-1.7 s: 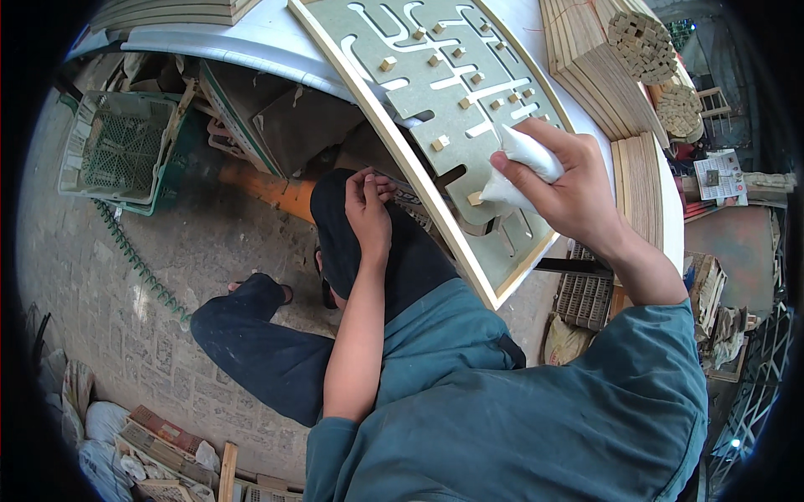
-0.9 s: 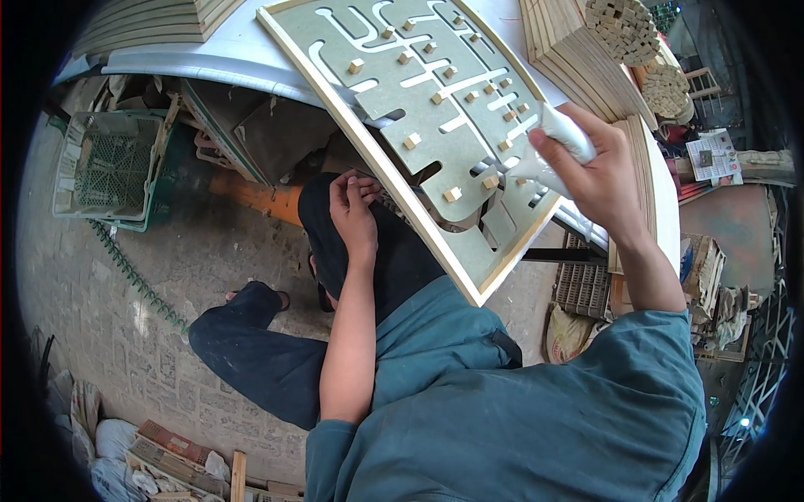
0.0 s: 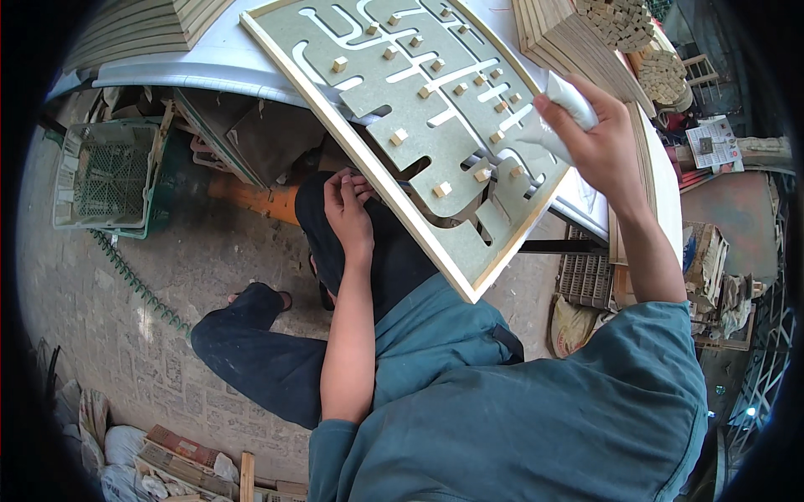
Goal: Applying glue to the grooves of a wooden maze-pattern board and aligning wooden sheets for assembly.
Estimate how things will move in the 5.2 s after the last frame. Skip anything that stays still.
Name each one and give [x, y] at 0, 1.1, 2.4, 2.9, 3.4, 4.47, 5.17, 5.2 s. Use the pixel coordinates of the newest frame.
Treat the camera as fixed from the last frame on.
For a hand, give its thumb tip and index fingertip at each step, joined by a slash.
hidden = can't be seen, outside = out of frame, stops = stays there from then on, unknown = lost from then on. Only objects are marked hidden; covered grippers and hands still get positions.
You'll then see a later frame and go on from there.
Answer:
white plastic glue bag: [557, 119] [550, 76] [542, 78] [552, 74] [557, 83] [549, 86] [559, 145] [557, 145]
right hand: [538, 107]/[537, 98] [537, 65]/[540, 59] [531, 67]/[536, 64] [544, 64]/[549, 54] [549, 69]/[548, 69] [547, 73]/[544, 72] [547, 135]/[544, 130] [544, 135]/[542, 131]

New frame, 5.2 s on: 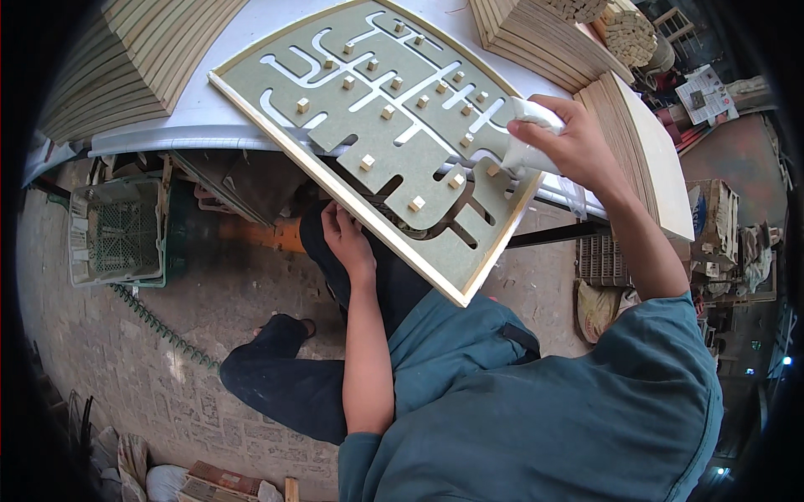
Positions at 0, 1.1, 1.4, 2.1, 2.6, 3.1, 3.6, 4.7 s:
white plastic glue bag: [530, 136] [524, 131] [520, 134] [610, 73] outside outside outside outside
wood-framed green maze board: [389, 128] [389, 128] [389, 128] [389, 128] [389, 128] [389, 128] [389, 128] [401, 77]
left hand: [339, 206]/[345, 201] [338, 205]/[344, 200] [339, 205]/[345, 199] [334, 208]/[342, 202] [335, 205]/[343, 200] [340, 210]/[345, 204] [346, 224]/[345, 217] [242, 44]/[247, 59]
right hand: [513, 129]/[513, 124] [509, 123]/[507, 115] [505, 122]/[508, 120] [642, 69]/[604, 55] outside outside [291, 0]/outside [580, 176]/[566, 196]

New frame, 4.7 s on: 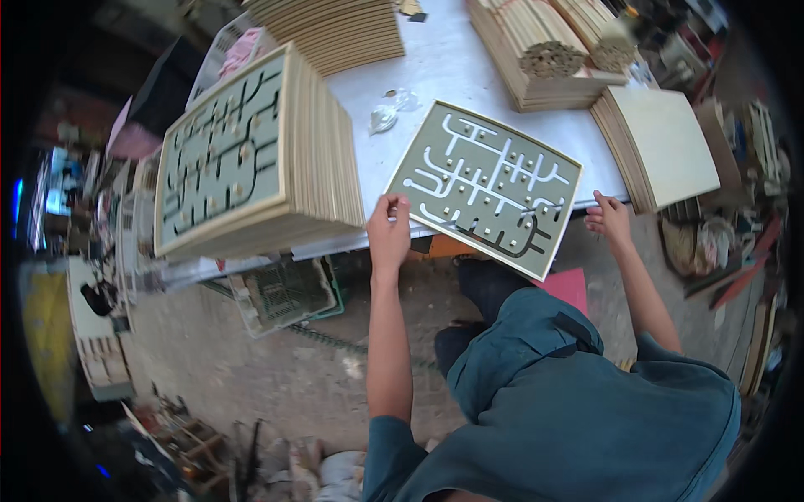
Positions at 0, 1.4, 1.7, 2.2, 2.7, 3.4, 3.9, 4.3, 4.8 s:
thin plywood sheet: [666, 142] [666, 142] [666, 142] [666, 142] [666, 142] [666, 142] [666, 142] [649, 148] [669, 146]
pink square stool: [565, 289] [565, 289] [565, 289] [565, 289] [565, 289] [538, 325] [633, 300] hidden hidden
left hand: [403, 200]/[404, 201] [396, 199]/[383, 200] [395, 198]/[379, 197] [415, 263]/[394, 242] [368, 360]/[369, 361] [377, 345]/[379, 347] [493, 215]/[516, 214] [640, 152]/[606, 144] [657, 157]/[621, 141]
right hand: [595, 190]/[593, 200] [593, 149]/[578, 159] [580, 143]/[571, 154] [609, 235]/[598, 243] [538, 351]/[531, 362] [539, 345]/[527, 346] [718, 187]/[715, 195] [692, 139]/[693, 153] [722, 150]/[719, 162]

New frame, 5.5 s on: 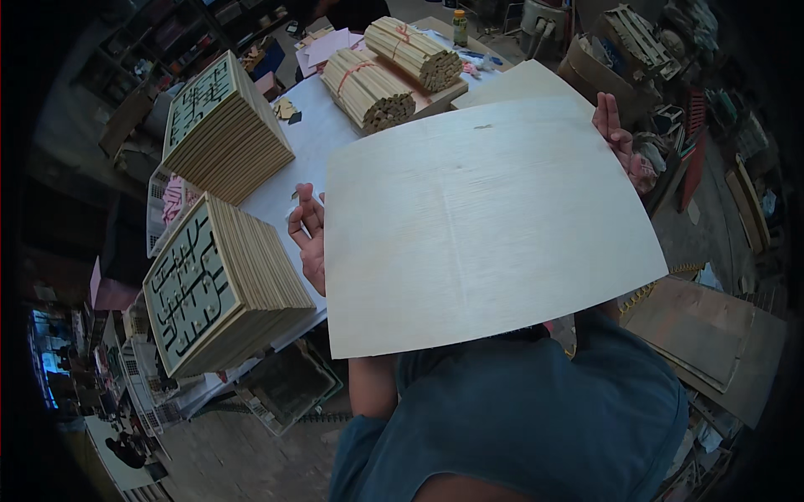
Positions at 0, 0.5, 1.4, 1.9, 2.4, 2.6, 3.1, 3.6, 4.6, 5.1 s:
thin plywood sheet: [484, 226] [448, 241] [405, 248] [392, 254] [335, 266] [324, 262] [290, 325] [275, 374] [422, 228] [420, 251]
left hand: [308, 250]/[303, 211] [292, 309]/[261, 265] [314, 306]/[318, 294] [408, 296]/[367, 263] [387, 328]/[337, 307] [414, 340]/[391, 309] [324, 384]/[260, 423] [298, 441]/[264, 461] [358, 334]/[351, 327] [391, 359]/[379, 352]
right hand: [643, 160]/[617, 142] [638, 156]/[603, 104] [509, 171]/[508, 175] [489, 169]/[489, 172] [483, 152]/[478, 156] [472, 142]/[466, 147] [423, 206]/[418, 202] [337, 303]/[322, 279] [505, 168]/[503, 174] [494, 188]/[493, 187]

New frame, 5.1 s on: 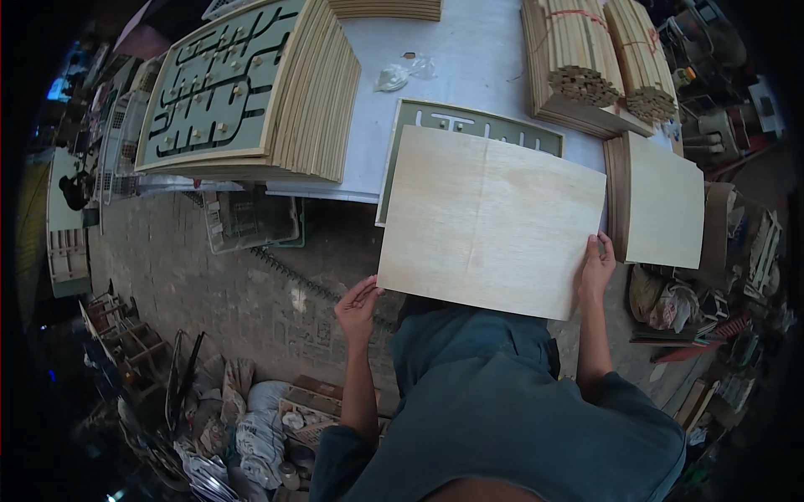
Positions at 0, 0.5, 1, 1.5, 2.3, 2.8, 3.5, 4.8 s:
thin plywood sheet: [490, 222] [473, 200] [468, 171] [470, 165] [470, 171] [469, 173] [513, 130] [519, 131]
left hand: [378, 290]/[372, 275] [361, 260]/[356, 247] [360, 235]/[351, 223] [366, 217]/[344, 200] [371, 218]/[345, 199] [372, 218]/[348, 199] [365, 227]/[364, 215] [372, 232]/[373, 220]
right hand: [593, 235]/[592, 232] [579, 207]/[578, 206] [581, 183]/[581, 179] [599, 173]/[596, 165] [594, 168]/[596, 161] [594, 166]/[595, 161] [623, 172]/[619, 164] [633, 176]/[630, 166]

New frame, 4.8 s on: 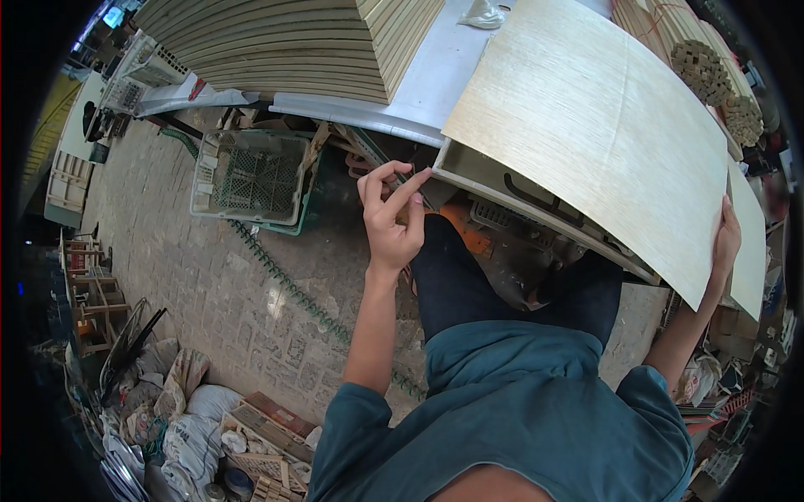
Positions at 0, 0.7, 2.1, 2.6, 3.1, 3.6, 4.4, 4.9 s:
thin plywood sheet: [605, 136] [588, 143] [574, 140] [573, 143] stops
left hand: [415, 196]/[425, 172] [428, 166]/[413, 143] [429, 173]/[402, 143] [430, 176]/[399, 146] stops
right hand: [727, 199]/[719, 192] [713, 190]/[709, 184] [699, 183]/[697, 180] [696, 184]/[694, 182] [694, 183]/[693, 183] stops

